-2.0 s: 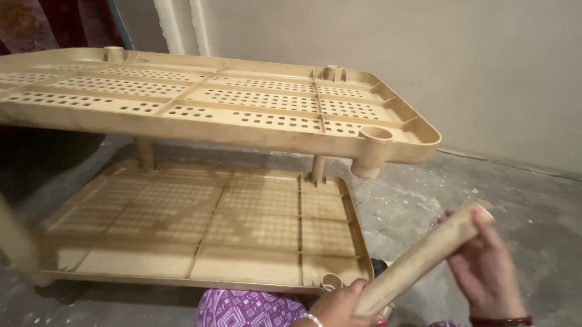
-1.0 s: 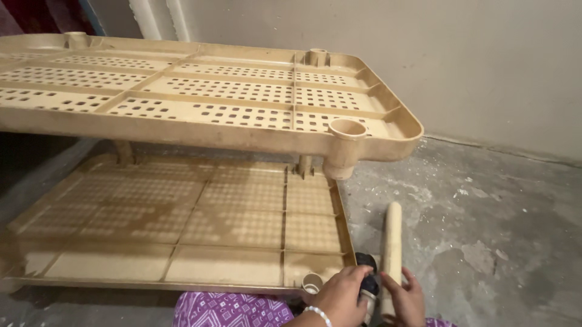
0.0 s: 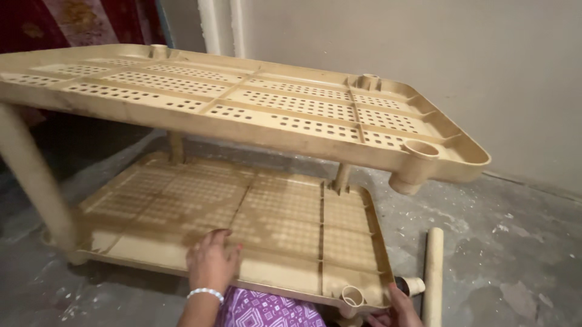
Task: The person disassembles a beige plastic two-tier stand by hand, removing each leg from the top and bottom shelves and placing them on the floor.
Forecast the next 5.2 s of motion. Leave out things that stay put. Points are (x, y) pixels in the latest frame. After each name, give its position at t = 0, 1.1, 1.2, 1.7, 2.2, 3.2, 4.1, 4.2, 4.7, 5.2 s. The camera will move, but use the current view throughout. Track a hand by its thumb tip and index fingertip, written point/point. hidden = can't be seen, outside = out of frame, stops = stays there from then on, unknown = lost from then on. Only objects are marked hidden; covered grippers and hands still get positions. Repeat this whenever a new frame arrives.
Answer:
beige plastic two-tier stand: (232, 173) (232, 171) (234, 170) (233, 159) (225, 161) (188, 157) (164, 160) (160, 160) (150, 162) (144, 163)
left hand: (239, 246)/(228, 230) (99, 246)/(30, 250) (95, 240)/(45, 239) (103, 233)/(72, 232) (112, 239)/(89, 226) (53, 192)/(90, 196) (38, 226)/(56, 197) (50, 251)/(70, 222) outside outside
right hand: (390, 287)/(380, 285) (414, 264)/(408, 270) (414, 261)/(407, 268) (355, 254)/(350, 263) (250, 258)/(248, 255) (283, 241)/(283, 250) (51, 215)/(79, 205) (106, 211)/(138, 211) (192, 192)/(209, 218) (177, 170)/(206, 198)

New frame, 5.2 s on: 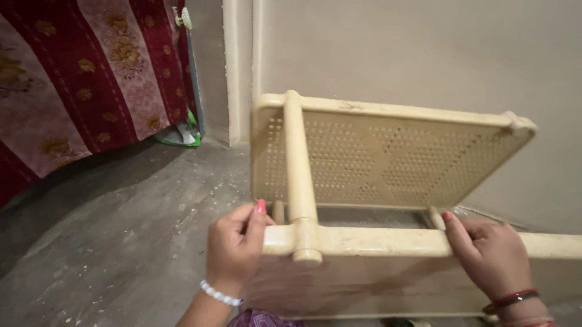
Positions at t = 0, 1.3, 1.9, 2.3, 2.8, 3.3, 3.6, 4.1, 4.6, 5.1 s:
beige plastic two-tier stand: (382, 213) (361, 218) (371, 208) (380, 214) (379, 214) (391, 212) (395, 210) (399, 209) stops
left hand: (261, 208)/(267, 224) (336, 242)/(326, 232) (351, 232)/(341, 226) (369, 235)/(361, 229) (357, 233)/(351, 227) (338, 231)/(341, 231) (314, 208)/(356, 163) (338, 230)/(351, 215) (354, 208)/(351, 196) (357, 222)/(362, 220)
right hand: (448, 217)/(457, 238) (367, 184)/(370, 193) (338, 189)/(346, 198) (352, 197)/(363, 204) (340, 188)/(349, 198) (340, 173)/(351, 174) (380, 199)/(393, 227) (381, 197)/(387, 217) (383, 190)/(388, 210) (386, 189)/(391, 208)

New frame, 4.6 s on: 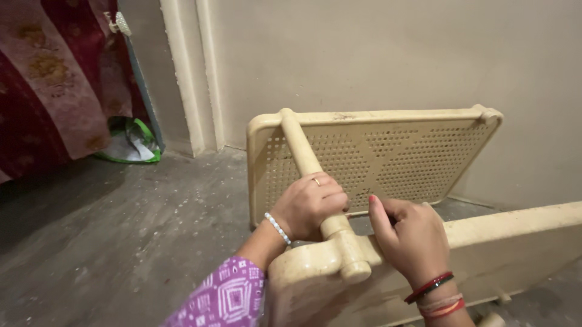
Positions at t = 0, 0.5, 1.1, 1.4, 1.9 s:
left hand: (343, 219)/(339, 208) (347, 234)/(353, 232) (352, 229)/(356, 224) (329, 237)/(344, 225) (346, 215)/(345, 206)

